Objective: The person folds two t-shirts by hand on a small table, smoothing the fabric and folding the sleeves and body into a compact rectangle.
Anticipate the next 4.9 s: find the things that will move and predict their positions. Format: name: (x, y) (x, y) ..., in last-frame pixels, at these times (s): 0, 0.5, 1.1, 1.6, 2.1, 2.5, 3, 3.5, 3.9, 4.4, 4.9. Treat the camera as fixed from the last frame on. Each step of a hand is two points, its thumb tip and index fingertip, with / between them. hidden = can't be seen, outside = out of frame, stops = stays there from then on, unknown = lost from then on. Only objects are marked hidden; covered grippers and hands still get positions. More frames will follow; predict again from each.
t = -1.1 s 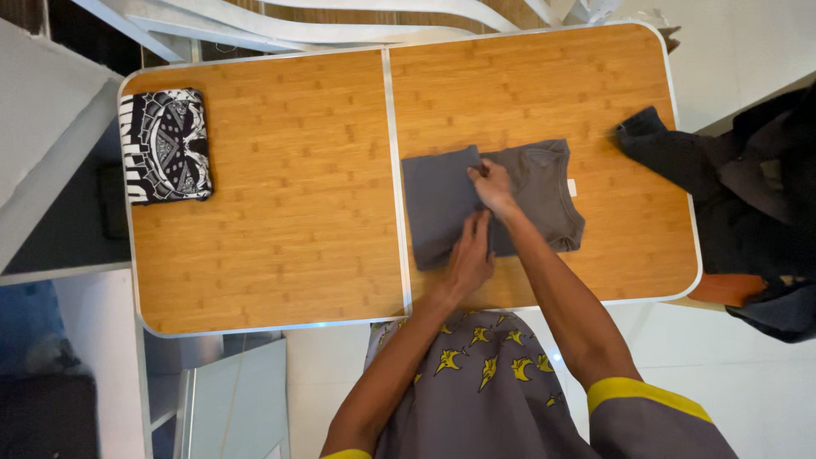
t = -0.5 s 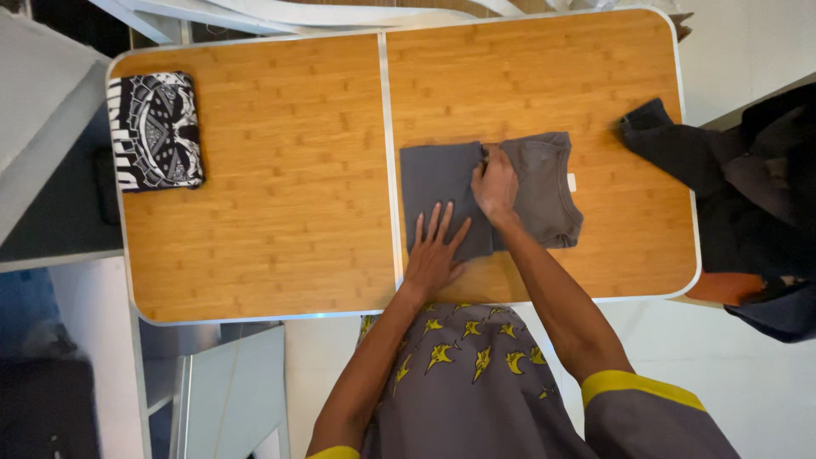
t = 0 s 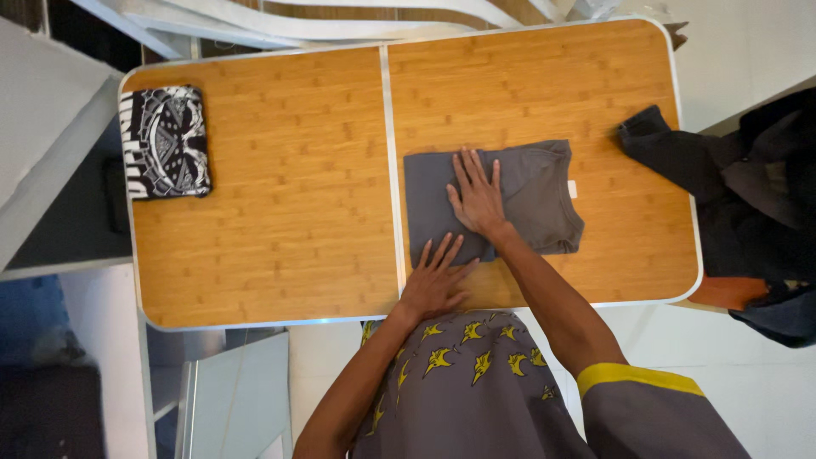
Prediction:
gray t-shirt: (491, 204) (489, 208) (442, 207) (449, 190) (464, 197) (459, 200) (445, 194) (445, 202) stops
left hand: (467, 293)/(474, 258) (431, 220)/(404, 202) (393, 214)/(387, 204) (457, 205)/(444, 195) (485, 243)/(477, 201) (471, 261)/(486, 229) (389, 231)/(409, 209) (400, 213)/(390, 208) (409, 216)/(397, 186) (419, 205)/(395, 180) (405, 210)/(383, 195)
right hand: (451, 187)/(459, 155) (455, 216)/(471, 186) (415, 210)/(419, 188) (465, 169)/(434, 177) (498, 182)/(501, 162) (474, 184)/(484, 148) (495, 184)/(500, 172) (485, 199)/(501, 182) (467, 205)/(475, 174) (475, 196)/(504, 170) (480, 201)/(499, 193)

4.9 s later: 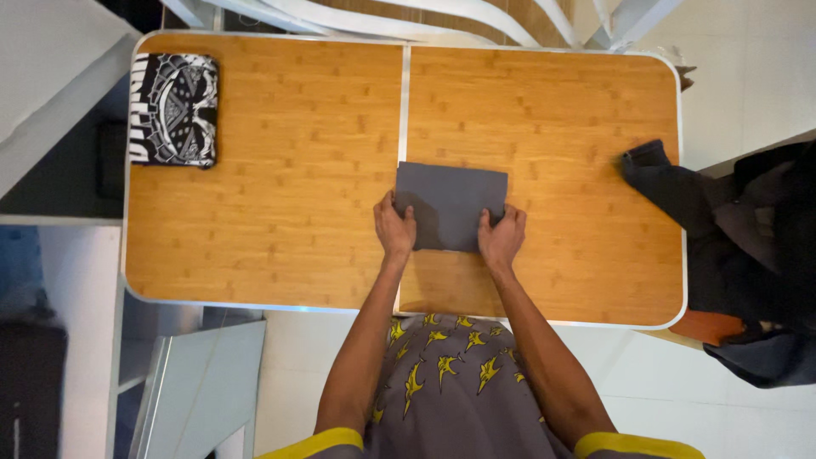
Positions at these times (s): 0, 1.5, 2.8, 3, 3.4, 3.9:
gray t-shirt: (450, 208) (280, 166) (153, 131) (162, 129) (175, 133) (175, 131)
left hand: (410, 208)/(389, 191) (267, 202)/(250, 195) (173, 176)/(114, 181) (194, 164)/(132, 150) (213, 165)/(151, 153) (230, 194)/(168, 176)
right hand: (484, 210)/(504, 205) (301, 133)/(302, 116) (150, 105)/(122, 71) (153, 145)/(124, 114) (162, 143)/(141, 112) (219, 129)/(212, 91)

